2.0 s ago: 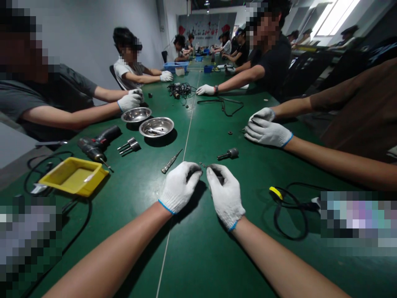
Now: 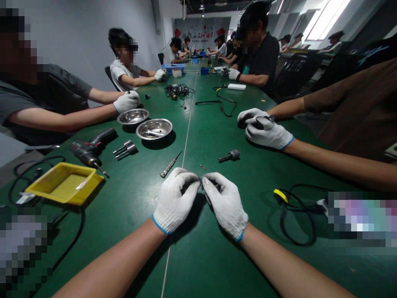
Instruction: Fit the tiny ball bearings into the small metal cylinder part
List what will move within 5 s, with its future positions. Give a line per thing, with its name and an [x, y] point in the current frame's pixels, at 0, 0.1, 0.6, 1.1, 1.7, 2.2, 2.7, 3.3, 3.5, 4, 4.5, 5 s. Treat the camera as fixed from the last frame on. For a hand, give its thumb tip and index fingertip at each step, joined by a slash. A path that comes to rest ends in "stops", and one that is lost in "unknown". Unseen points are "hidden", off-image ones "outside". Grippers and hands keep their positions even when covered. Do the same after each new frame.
left hand: [196, 180]/[200, 183] [195, 180]/[200, 182] [196, 181]/[200, 183] [196, 181]/[200, 182] [192, 182]/[196, 178] [196, 182]/[199, 183] [197, 182]/[200, 183] [197, 182]/[200, 183] [197, 182]/[201, 183] [196, 180]/[200, 182] [201, 184]/[202, 186] [202, 186]/[205, 187]
right hand: [201, 177]/[198, 183] [201, 178]/[198, 183] [201, 178]/[199, 184] [201, 178]/[200, 185] [202, 178]/[201, 184] [203, 179]/[200, 186] [201, 178]/[200, 184] [202, 179]/[200, 185] [202, 179]/[200, 184] [203, 177]/[201, 182] [232, 172]/[209, 172] [229, 174]/[209, 172]

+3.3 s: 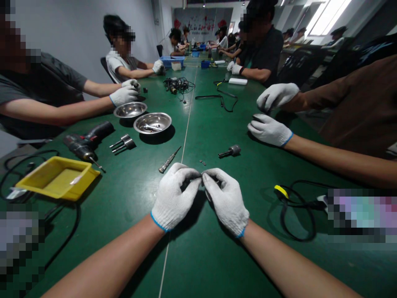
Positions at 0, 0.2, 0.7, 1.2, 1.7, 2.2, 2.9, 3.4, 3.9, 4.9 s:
left hand: [197, 177]/[199, 178] [196, 177]/[200, 178] [195, 175]/[199, 178] [200, 180]/[202, 181] [201, 181]/[204, 183] [205, 180]/[207, 183] [205, 179]/[207, 185] [206, 179]/[209, 180] [212, 192]/[210, 181] [207, 190]/[209, 181]
right hand: [201, 174]/[200, 180] [201, 174]/[199, 180] [203, 172]/[200, 178] [233, 168]/[209, 167] [230, 169]/[208, 167] [226, 172]/[204, 165] [223, 173]/[203, 165] [219, 174]/[202, 165] [226, 172]/[205, 164] [223, 173]/[203, 165]

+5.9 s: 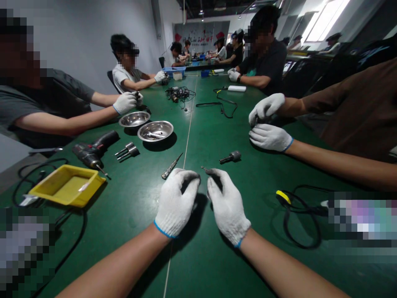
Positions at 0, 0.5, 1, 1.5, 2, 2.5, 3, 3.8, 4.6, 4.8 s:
small metal cylinder part: [209, 197] [209, 208] [209, 208] [209, 208] [209, 208] [220, 193] [217, 191] [215, 190] stops
left hand: [195, 180]/[200, 180] [197, 185]/[202, 183] [198, 185]/[202, 184] [199, 184]/[204, 185] [197, 184]/[203, 186] [202, 189]/[206, 191] [204, 190]/[209, 192] [209, 189]/[214, 190] stops
right hand: [207, 180]/[204, 173] [202, 182]/[200, 195] [203, 182]/[200, 194] [205, 181]/[207, 198] [203, 181]/[208, 199] [234, 168]/[214, 177] [232, 172]/[207, 176] [230, 176]/[203, 174] [226, 178]/[200, 175] [226, 178]/[199, 175]

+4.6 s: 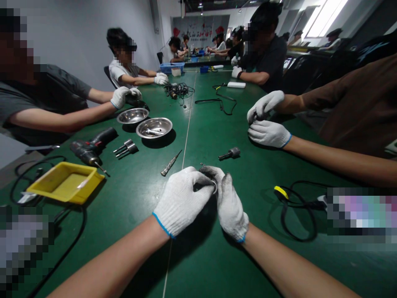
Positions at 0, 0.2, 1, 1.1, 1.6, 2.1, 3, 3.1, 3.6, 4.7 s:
left hand: [208, 186]/[214, 187] [208, 186]/[214, 187] [204, 184]/[210, 185] [204, 184]/[210, 185] [207, 186]/[214, 187] [206, 187]/[210, 189] [208, 188]/[210, 190] [207, 188]/[208, 191] [205, 196]/[205, 196] [207, 196]/[209, 195]

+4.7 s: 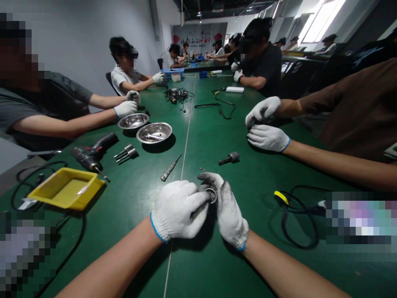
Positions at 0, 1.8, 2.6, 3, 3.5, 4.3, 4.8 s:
small metal cylinder part: [210, 195] [183, 180] [140, 155] [139, 157] [137, 155] hidden hidden
left hand: [207, 202]/[209, 201] [189, 182]/[182, 176] [141, 160]/[139, 151] [140, 160]/[135, 154] [139, 157]/[132, 152] [139, 146]/[129, 143] [136, 142]/[128, 143]
right hand: [222, 181]/[199, 178] [228, 176]/[209, 172] [225, 173]/[207, 175] [224, 174]/[206, 176] stops

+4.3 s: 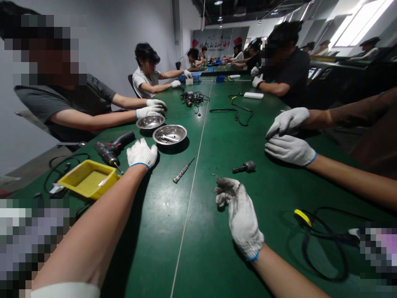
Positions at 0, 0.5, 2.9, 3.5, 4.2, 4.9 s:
left hand: [154, 145]/[145, 141] [151, 141]/[144, 141] [211, 127]/[200, 124] [217, 147]/[204, 141] [215, 155]/[214, 156] [213, 170]/[220, 171]
right hand: [238, 182]/[218, 183] [239, 183]/[217, 184] [265, 154]/[255, 155] [243, 184]/[224, 190] stops

